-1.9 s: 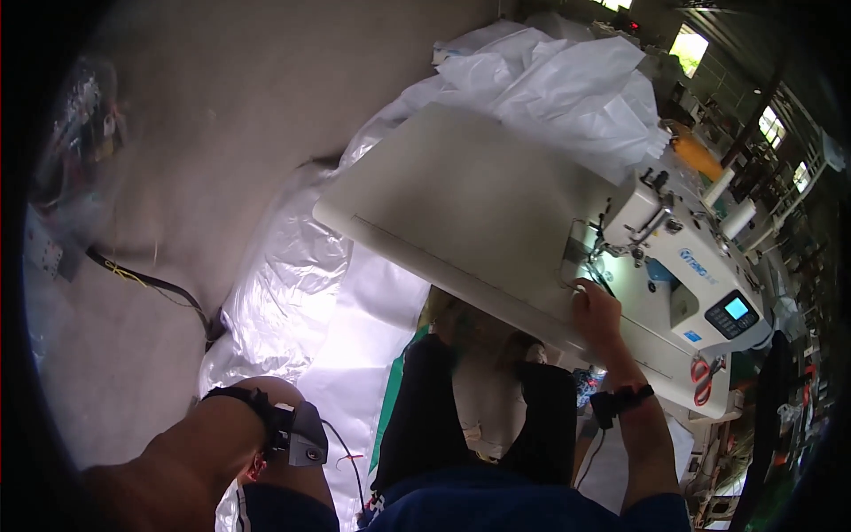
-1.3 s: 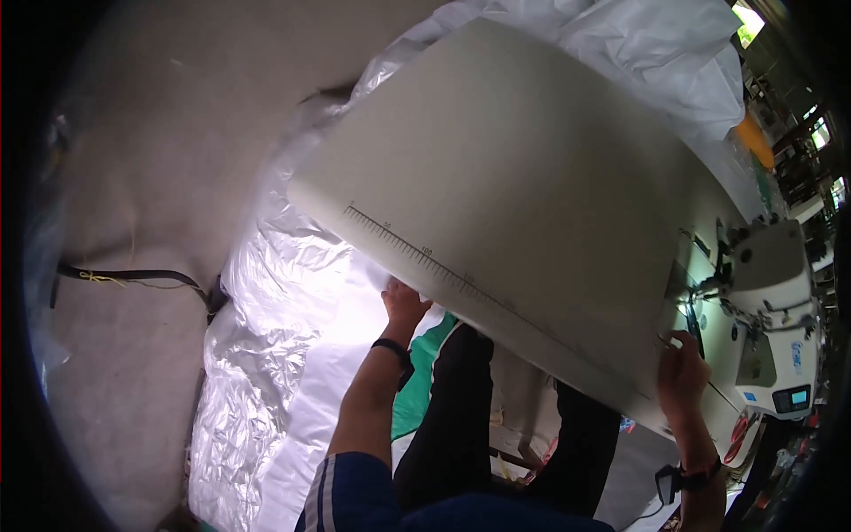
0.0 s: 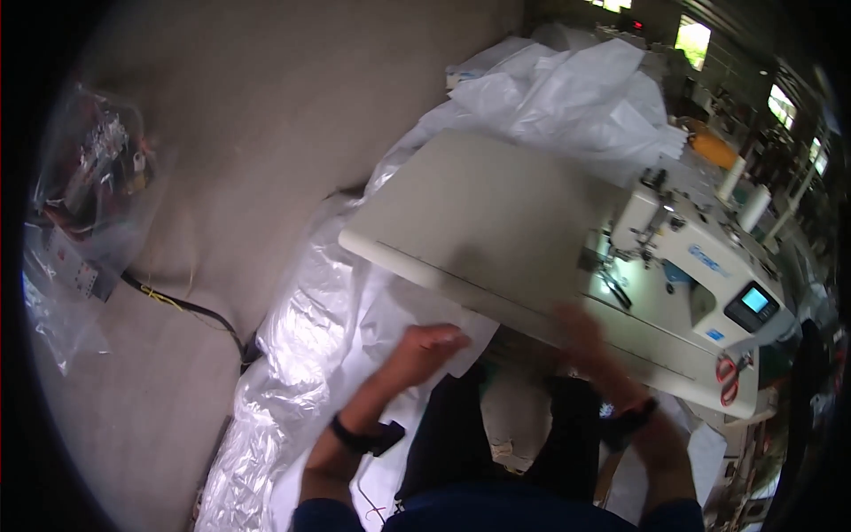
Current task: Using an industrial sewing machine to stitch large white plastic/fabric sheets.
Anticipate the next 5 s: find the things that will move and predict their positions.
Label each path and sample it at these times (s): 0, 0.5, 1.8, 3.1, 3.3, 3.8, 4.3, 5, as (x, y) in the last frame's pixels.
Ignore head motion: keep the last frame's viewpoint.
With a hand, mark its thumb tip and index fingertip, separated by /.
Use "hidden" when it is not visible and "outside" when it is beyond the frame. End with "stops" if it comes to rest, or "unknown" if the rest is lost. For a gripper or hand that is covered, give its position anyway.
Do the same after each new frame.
white woven fabric sheet: (392, 339) (590, 511) (594, 392) (519, 358) (501, 378) (468, 327) (477, 320) (507, 325)
clear plastic sheet: (282, 379) (282, 379) (282, 379) (282, 379) (282, 379) (282, 379) (304, 344) (334, 280)
left hand: (461, 344)/(463, 341) (279, 189)/(269, 161) (396, 168)/(369, 140) (461, 265)/(449, 242) (476, 266)/(462, 244) (362, 302)/(348, 294) (365, 315)/(353, 315) (281, 270)/(285, 270)
right hand: (537, 344)/(553, 311) (558, 323)/(554, 298) (668, 449)/(672, 453) (602, 321)/(613, 316) (491, 240)/(503, 230) (478, 233)/(485, 208) (473, 235)/(478, 212) (463, 230)/(473, 210)

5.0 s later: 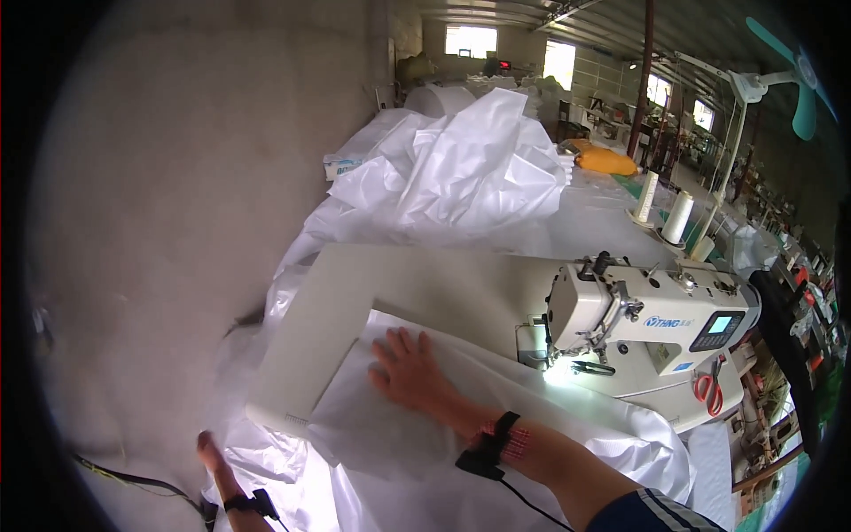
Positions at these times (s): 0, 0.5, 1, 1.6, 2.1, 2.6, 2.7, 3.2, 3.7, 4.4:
white woven fabric sheet: (459, 446) (498, 465) (498, 465) (498, 465) (498, 465) (498, 465) (498, 465) (498, 465) (502, 464) (487, 506)
clear plastic sheet: (259, 446) outside outside outside (629, 530) (595, 516) (630, 495) (579, 501) (725, 525) outside
left hand: (204, 432)/(207, 431) (210, 423)/(222, 422) (132, 447)/(140, 436) (216, 440)/(211, 437) outside/(544, 510) (236, 381)/(248, 360) (298, 357)/(293, 358) (289, 355)/(282, 353) (410, 379)/(378, 359) (451, 429)/(448, 394)
right hand: (377, 372)/(381, 344) (309, 466)/(308, 448) (538, 431)/(550, 441) (724, 491)/(724, 492) (659, 481)/(663, 458) (714, 404)/(720, 389) (713, 407)/(716, 397) (721, 461)/(722, 461) (641, 447)/(660, 406) (631, 479)/(628, 459)

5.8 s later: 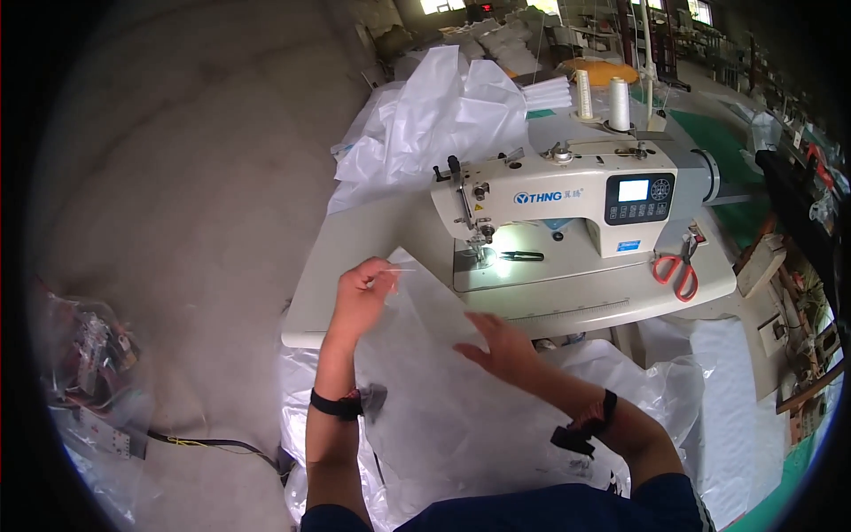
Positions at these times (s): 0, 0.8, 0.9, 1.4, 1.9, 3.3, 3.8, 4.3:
white woven fabric sheet: (459, 412) (430, 362) (440, 363) (472, 394) (497, 435) (481, 391) (475, 386) (473, 375)
clear plastic sheet: (452, 406) (437, 376) (444, 376) (467, 393) (482, 414) (474, 390) (468, 387) (466, 386)
left hand: (393, 273)/(396, 273) (380, 270)/(374, 268) (395, 278)/(386, 277) (458, 293)/(446, 291) (465, 294)/(453, 288) (470, 271)/(466, 261) (479, 282)/(483, 269) (468, 279)/(473, 269)
right hand: (460, 349)/(472, 315) (465, 331)/(474, 334) (480, 337)/(487, 338) (520, 416)/(523, 413) (485, 310)/(494, 300) (487, 304)/(488, 283) (481, 300)/(485, 292) (479, 290)/(483, 282)

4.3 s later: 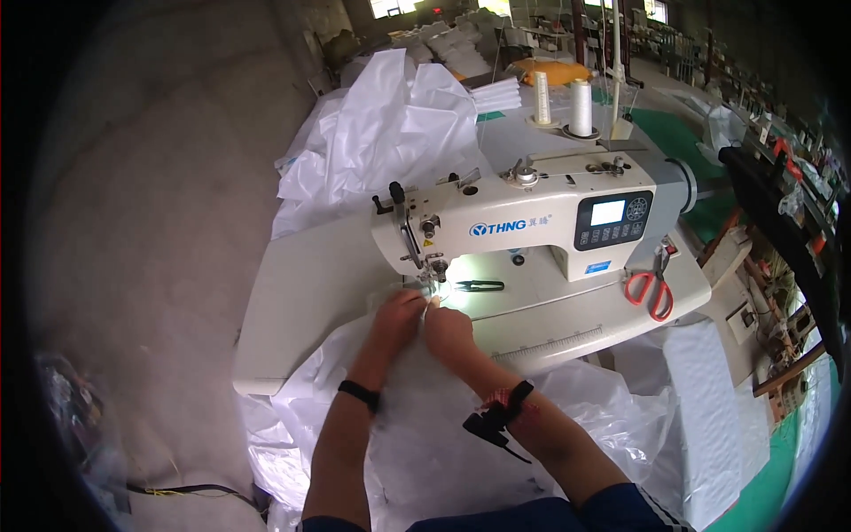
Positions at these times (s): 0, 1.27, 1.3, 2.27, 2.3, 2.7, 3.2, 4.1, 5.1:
white woven fabric sheet: (439, 432) (442, 468) (441, 468) (414, 432) (414, 431) (405, 406) (407, 412) (414, 410) (314, 387)
clear plastic sheet: (432, 426) (448, 461) (448, 461) (413, 418) (412, 417) (412, 399) (413, 404) (436, 417) (333, 413)
left hand: (421, 312)/(427, 301) (442, 401)/(432, 406) (443, 402)/(433, 406) (351, 374)/(335, 354) (350, 371)/(335, 351) (342, 331)/(333, 317) (361, 408)/(336, 377) (284, 425)/(267, 403) (314, 397)/(286, 382)
right hand: (435, 323)/(438, 313) (461, 410)/(462, 414) (460, 407)/(464, 412) (451, 389)/(454, 357) (452, 384)/(455, 354) (437, 347)/(441, 323) (449, 334)/(454, 313) (581, 460)/(571, 441) (406, 493)/(420, 499)

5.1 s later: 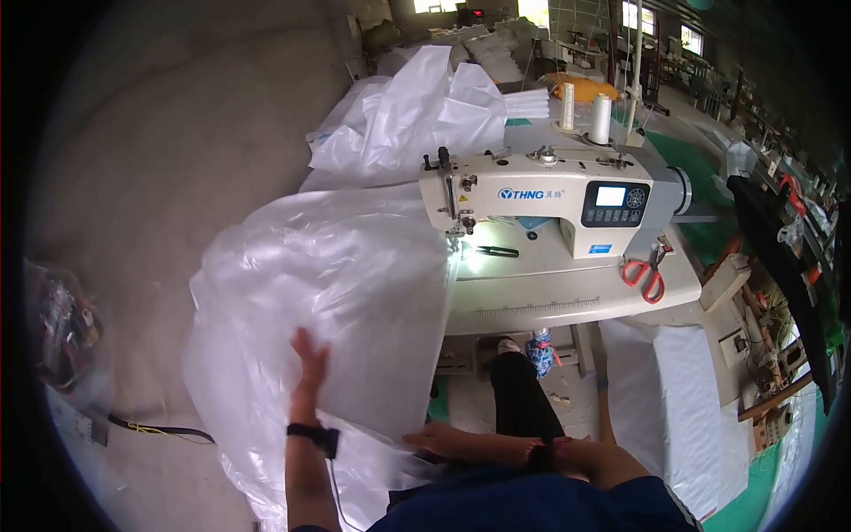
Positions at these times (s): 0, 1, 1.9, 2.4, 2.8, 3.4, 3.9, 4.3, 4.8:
white woven fabric sheet: (332, 326) (333, 331) (339, 310) (343, 288) (344, 278) (340, 297) (337, 296) (338, 302) (344, 296)
clear plastic sheet: (346, 352) (346, 359) (364, 344) (365, 326) (361, 323) (354, 344) (364, 343) (351, 335) (375, 339)
left hand: (328, 338)/(303, 321) (435, 379)/(428, 381) (358, 335)/(344, 316) (361, 297)/(347, 281) (366, 292)/(353, 271) (264, 350)/(252, 337) (324, 316)/(309, 301) (422, 364)/(417, 354) (463, 375)/(457, 375)
right hand: (403, 440)/(414, 451) (442, 360)/(438, 367) (463, 343)/(467, 316) (459, 295)/(461, 276) (438, 382)/(437, 383) (444, 384)/(433, 378) (440, 406)/(430, 400) (457, 372)/(462, 355) (459, 344)/(462, 336)

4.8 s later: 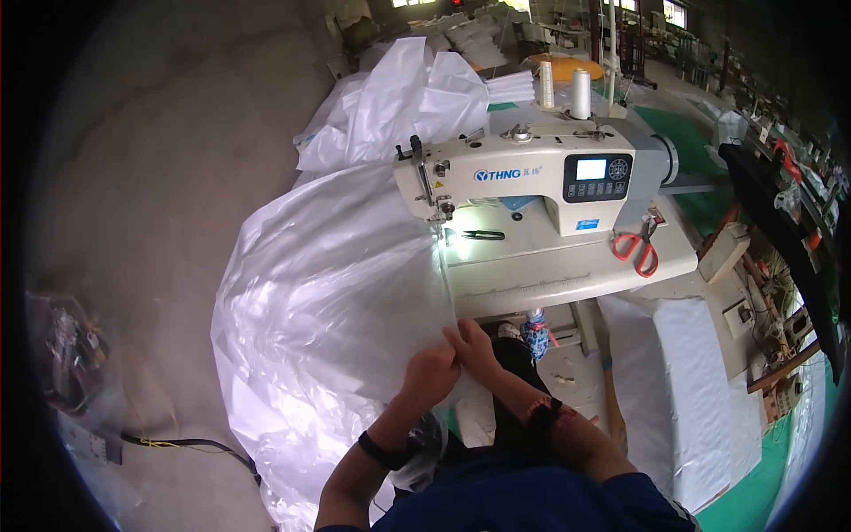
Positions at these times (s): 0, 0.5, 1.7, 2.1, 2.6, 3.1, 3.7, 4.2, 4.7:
white woven fabric sheet: (332, 293) (327, 282) (321, 304) (298, 320) (298, 305) (307, 301) (322, 299) stops
clear plastic sheet: (366, 332) (372, 329) (349, 310) (352, 323) (325, 295) (353, 298) (356, 315) (362, 317) (358, 306)
left hand: (456, 362)/(450, 363) (349, 329)/(333, 311) (375, 420)/(377, 427) (424, 384)/(424, 372) (307, 337)/(314, 338) (274, 328)/(286, 309) (397, 453)/(401, 442) (290, 314)/(284, 311) (396, 317)/(391, 312)
right hand: (450, 331)/(454, 323) (447, 319)/(451, 299) (428, 370)/(411, 369) (433, 313)/(435, 290) (449, 379)/(433, 378) (469, 395)/(451, 395) (438, 357)/(439, 355) (451, 378)/(446, 378) (447, 376)/(441, 376)

